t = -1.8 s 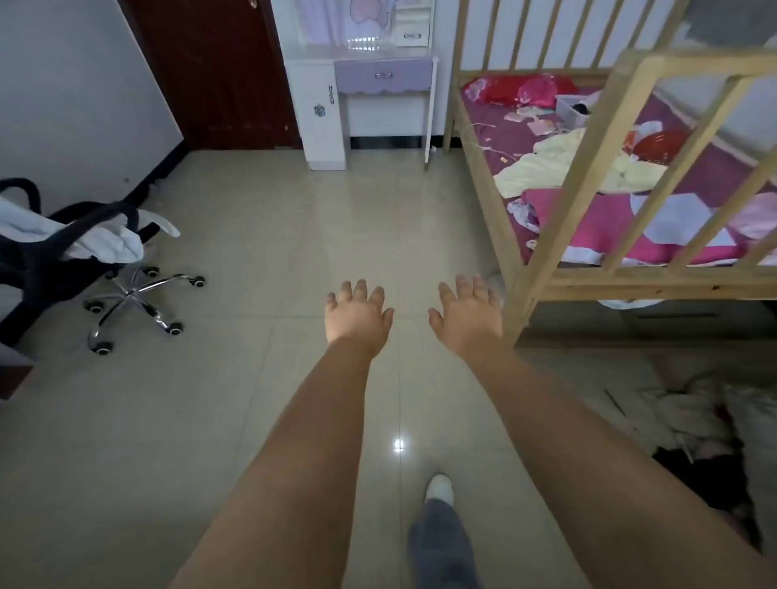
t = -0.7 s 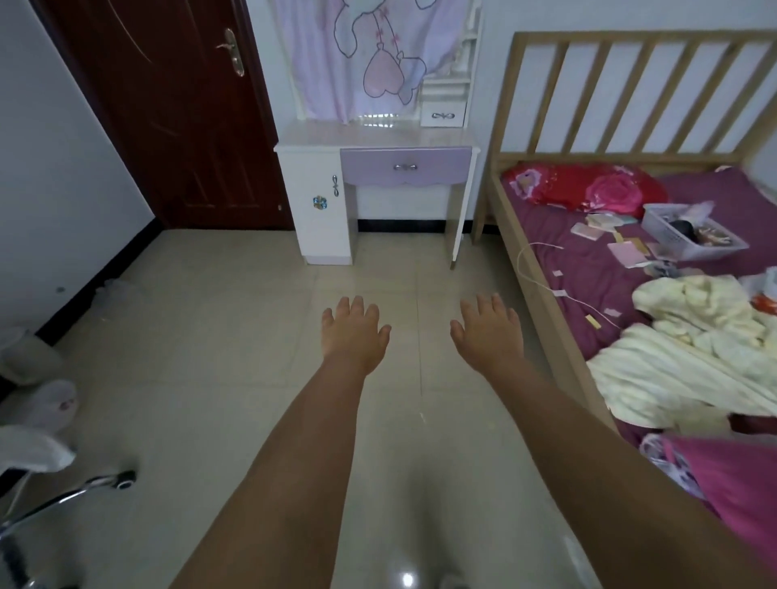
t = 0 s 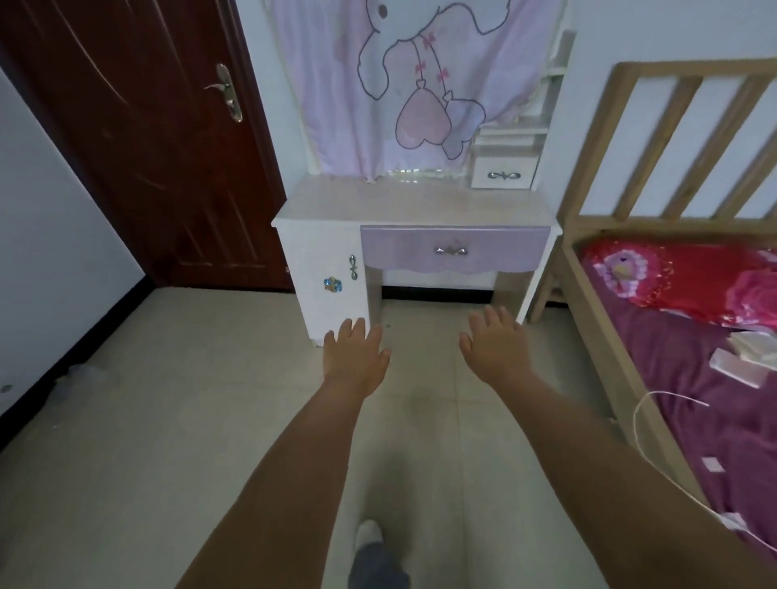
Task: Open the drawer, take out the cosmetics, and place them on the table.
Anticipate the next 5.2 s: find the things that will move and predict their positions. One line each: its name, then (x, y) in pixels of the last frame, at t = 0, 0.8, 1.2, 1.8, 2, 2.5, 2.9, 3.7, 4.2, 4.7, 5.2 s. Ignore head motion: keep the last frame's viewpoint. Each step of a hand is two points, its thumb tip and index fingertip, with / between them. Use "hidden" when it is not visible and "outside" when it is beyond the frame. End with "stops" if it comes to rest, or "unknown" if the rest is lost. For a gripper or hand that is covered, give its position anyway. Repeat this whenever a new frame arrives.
wide drawer with lilac front: (453, 249) (453, 249) (460, 250) (463, 264) (463, 269) (466, 276) (471, 285) (485, 319) stops
white oval bottle with silver cap: hidden hidden hidden (389, 249) (389, 249) (389, 249) (389, 249) (389, 256) (388, 264) (327, 221) (293, 207)
peach cosmetic tube: hidden hidden hidden (412, 257) (412, 257) (412, 257) (412, 257) (408, 262) (406, 261) (367, 209) (316, 209)
left hand: (385, 343)/(374, 318) (393, 212)/(390, 207) (392, 228)/(390, 218) (380, 252)/(385, 242) (380, 256)/(385, 244) (379, 256)/(382, 246) (376, 263)/(381, 252) (382, 255)/(385, 252) (383, 263)/(389, 250) (329, 224)/(316, 216) (299, 202)/(284, 197)
right hand: (463, 333)/(473, 310) (440, 226)/(447, 224) (438, 246)/(435, 246) (437, 263)/(438, 257) (439, 262)/(435, 258) (421, 251)/(428, 252) (420, 256)/(428, 257) (411, 255)/(417, 256) (406, 256)/(410, 257) (364, 198)/(366, 202) (314, 197)/(318, 203)

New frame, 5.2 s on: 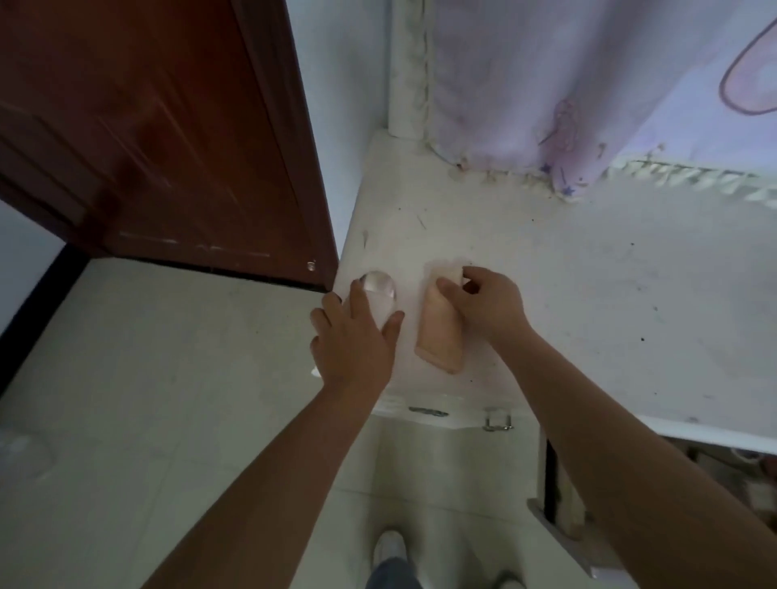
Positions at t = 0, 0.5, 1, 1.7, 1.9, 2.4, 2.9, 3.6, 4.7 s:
clear false eyelash tray: (616, 473) (616, 473) (608, 472) (610, 466) (613, 460) (646, 452) (529, 341) (512, 339) (512, 339)
small mauve square compact: hidden hidden (717, 511) (704, 494) (711, 491) outside (638, 355) stops
lavender rectangular palette: (736, 489) (736, 489) (736, 489) (736, 489) (736, 489) (736, 489) (736, 489) (736, 489) (760, 511)
tiny clear square eyeshadow case: (761, 485) (761, 485) hidden hidden hidden hidden hidden outside outside
left hand: (396, 307)/(348, 274) (421, 344)/(383, 306) (628, 502)/(630, 464) (611, 490)/(625, 430) (613, 515)/(628, 431) (642, 532)/(655, 398) (515, 394)/(531, 296) (718, 543)/(713, 527) (743, 553)/(763, 495)
right hand: (440, 280)/(445, 291) (517, 335)/(513, 317) (733, 533)/(718, 488) (704, 502)/(693, 456) (719, 529)/(711, 469) outside (644, 379)/(622, 326) outside/(765, 509) outside

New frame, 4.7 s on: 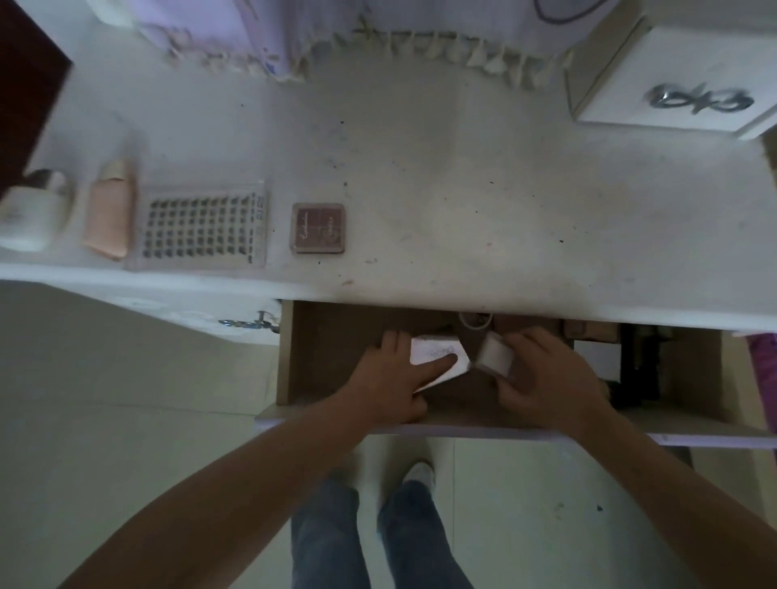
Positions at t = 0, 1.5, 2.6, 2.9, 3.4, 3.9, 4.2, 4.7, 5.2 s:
lavender rectangular palette: (437, 359) (395, 243) stops
tiny clear square eyeshadow case: (494, 356) (465, 250) stops
small round white concealer jar: (476, 319) (476, 319) (533, 299) (534, 255) (536, 248) (528, 255) stops
rounded pink powder compact: hidden (520, 370) (599, 329) (612, 255) (608, 251) (610, 259) stops
beige foundation bottle with black cap: (590, 392) (590, 392) (590, 392) (590, 392) (590, 392) (577, 391) (657, 397) (737, 391) (771, 312)
silver square compact: (599, 359) (599, 359) (599, 359) (599, 359) (599, 359) (599, 359) (599, 359) (613, 372) (679, 355)
left hand: (421, 396)/(452, 347) (446, 391)/(453, 360) (537, 324)/(539, 273) (544, 265)/(551, 219) (553, 298)/(559, 265) (519, 413)/(516, 379) (549, 396)/(551, 366) (591, 373)/(603, 340) (647, 396)/(658, 318)
right hand: (500, 382)/(505, 348) (497, 395)/(530, 352) (573, 368)/(601, 304) (597, 289)/(620, 221) (609, 285)/(638, 250) (591, 396)/(578, 373) (665, 407)/(674, 394) (757, 380)/(753, 390) outside

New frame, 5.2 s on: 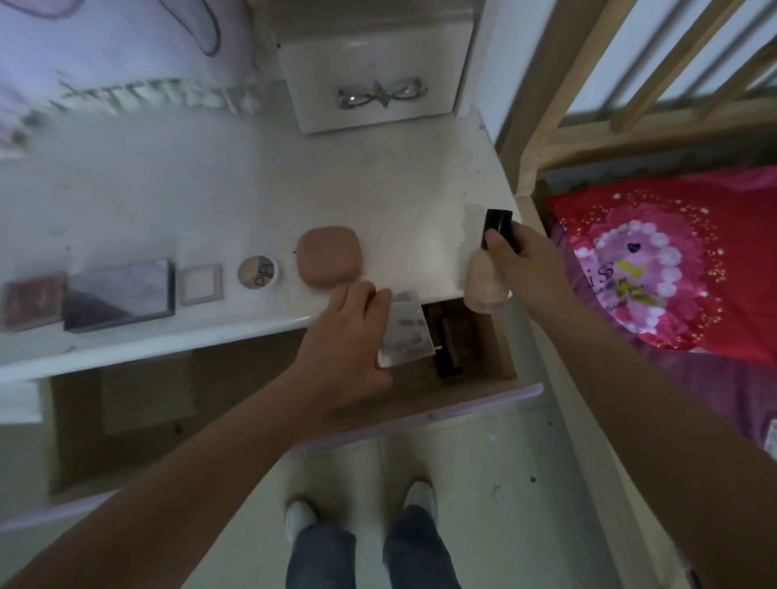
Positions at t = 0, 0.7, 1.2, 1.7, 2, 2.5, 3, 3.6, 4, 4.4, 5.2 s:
beige foundation bottle with black cap: (489, 267) (465, 225) stops
silver square compact: (404, 330) (409, 239) (398, 241) stops
thin black eyeshadow palette: (463, 339) (463, 339) (457, 328) (498, 345) (529, 332) (436, 189) (431, 133) (440, 137) (436, 145) stops
dark rectangular foundation bottle: (443, 344) (443, 344) (443, 344) (431, 345) (459, 354) (349, 197) (373, 185) (392, 157) (390, 148) stops
small pink blush case: (310, 335) (310, 335) (310, 335) (310, 335) (310, 335) (310, 335) (310, 335) (310, 335) (310, 335) (310, 335) (290, 384)
brown contour palette: (379, 323) (379, 323) (379, 323) (379, 323) (379, 323) (379, 323) (379, 323) (379, 323) (379, 323) (365, 336) (349, 378)
left hand: (380, 379)/(381, 301) (394, 272)/(391, 204) (376, 383)/(370, 352) (413, 393)/(422, 374) (454, 358)/(459, 324) (347, 156)/(341, 188) (377, 147)/(349, 154) (395, 142)/(358, 140) (277, 392)/(276, 386) (256, 421)/(250, 419) (298, 412)/(279, 381)
right hand: (488, 228)/(480, 233) (489, 176)/(477, 190) (442, 341)/(455, 335) (521, 351)/(515, 339) (550, 341)/(539, 323) (463, 204)/(455, 179) (439, 154)/(437, 143) (457, 154)/(454, 131) (366, 376)/(356, 338) (366, 353)/(364, 311) (352, 422)/(339, 375)

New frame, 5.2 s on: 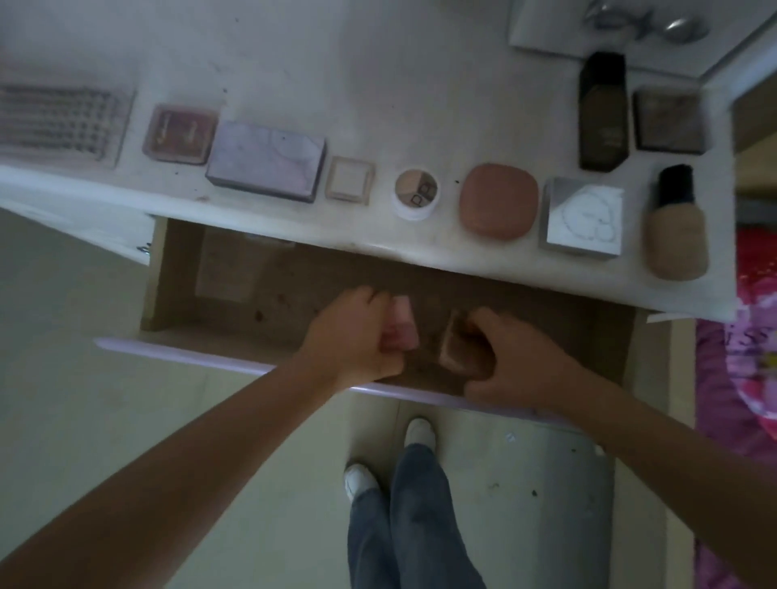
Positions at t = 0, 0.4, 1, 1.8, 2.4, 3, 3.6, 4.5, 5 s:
wide drawer with lilac front: (395, 340) (395, 340) (395, 340) (395, 340) (395, 340) (395, 340) (393, 327) (408, 304) (400, 291)
small pink blush case: (399, 323) (483, 135) (465, 102) (458, 100) stops
brown contour palette: (466, 344) (556, 108) (534, 110) hidden hidden (541, 105) stops
clear square eyeshadow palette: (270, 242) (270, 242) (270, 242) (270, 242) (241, 286) (341, 100) (356, 92) stops
left hand: (399, 356)/(386, 315) (488, 166)/(473, 111) (450, 129)/(457, 69) (172, 358)/(159, 314) (167, 364)/(158, 313) (249, 253)/(255, 194) (290, 404)/(297, 355) (304, 299)/(323, 210) (273, 281)/(311, 241)
right hand: (457, 391)/(454, 336) (536, 168)/(563, 116) (546, 141)/(534, 129) (275, 288)/(273, 249) (254, 298)/(263, 269) (365, 125)/(353, 68) (372, 391)/(406, 332) (435, 337)/(480, 245) (439, 335)/(479, 284)

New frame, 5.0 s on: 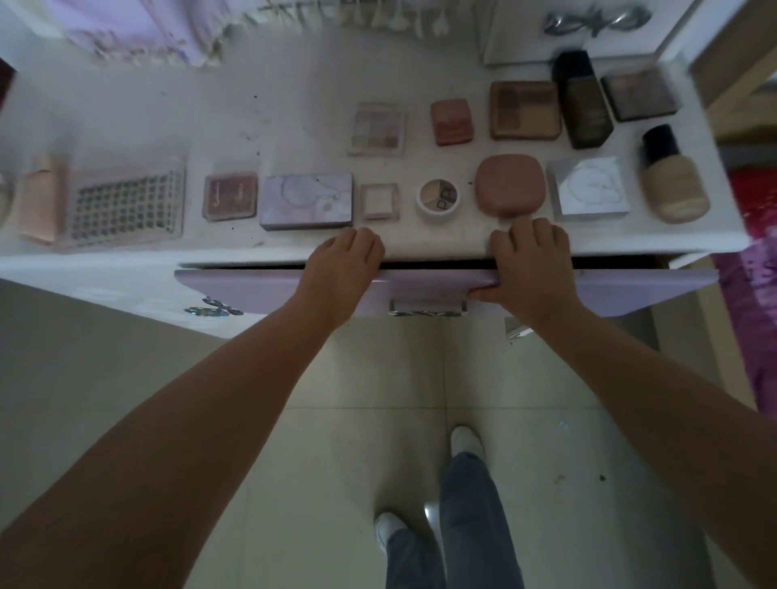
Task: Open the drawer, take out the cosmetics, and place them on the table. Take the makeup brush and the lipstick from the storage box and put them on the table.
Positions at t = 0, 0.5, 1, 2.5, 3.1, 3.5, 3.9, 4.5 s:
wide drawer with lilac front: (443, 285) (438, 273) (397, 333) hidden hidden hidden hidden hidden
left hand: (331, 303)/(355, 261) (356, 286)/(368, 238) outside unknown
right hand: (484, 319)/(510, 265) (470, 298)/(508, 264) (191, 517)/(163, 438) unknown

